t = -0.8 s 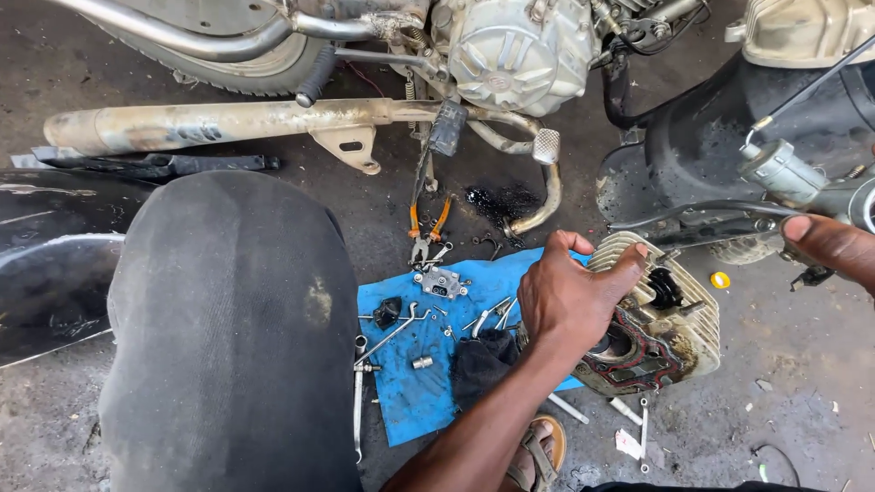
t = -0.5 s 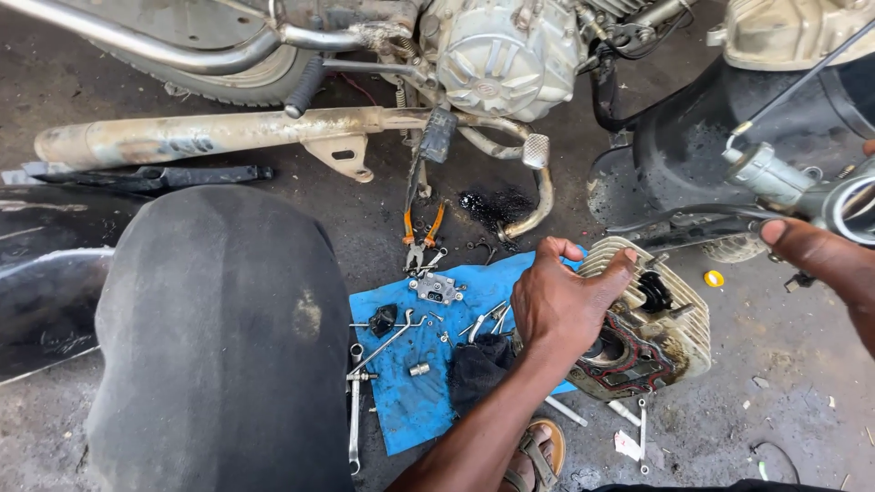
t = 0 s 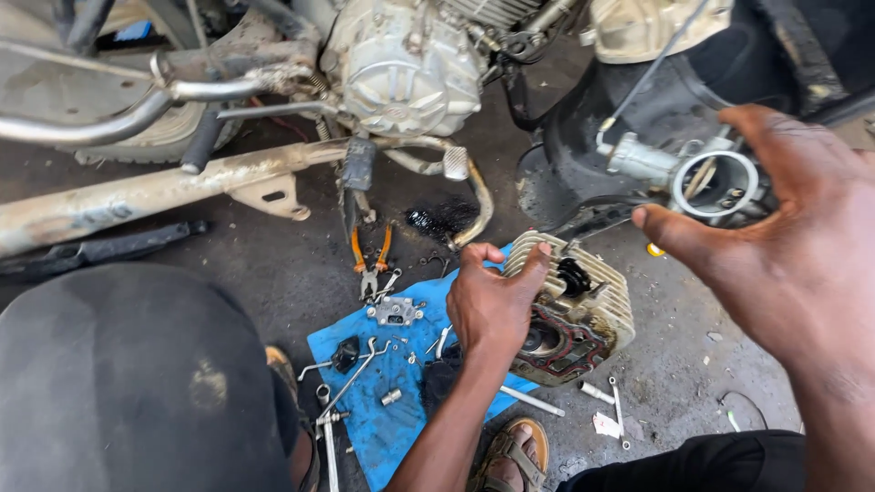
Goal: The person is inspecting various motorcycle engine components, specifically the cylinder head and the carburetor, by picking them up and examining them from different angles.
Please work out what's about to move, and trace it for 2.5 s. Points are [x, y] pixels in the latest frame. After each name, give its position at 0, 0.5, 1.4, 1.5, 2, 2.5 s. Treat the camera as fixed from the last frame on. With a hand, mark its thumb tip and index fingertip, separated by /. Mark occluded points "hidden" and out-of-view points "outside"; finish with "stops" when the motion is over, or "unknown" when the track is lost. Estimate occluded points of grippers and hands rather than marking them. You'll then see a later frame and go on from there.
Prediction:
finned cylinder head: [567, 310] [574, 315] [571, 320] [572, 321] [580, 324] [593, 329]
left hand: [544, 249]/[504, 265] [550, 251]/[506, 271] [546, 255]/[502, 275] [548, 255]/[502, 275] [558, 259]/[508, 279] [568, 261]/[517, 283]
right hand: [644, 215]/[721, 117] [660, 223]/[738, 114] [658, 220]/[726, 120] [656, 220]/[724, 121] [660, 222]/[728, 121] [668, 225]/[733, 123]

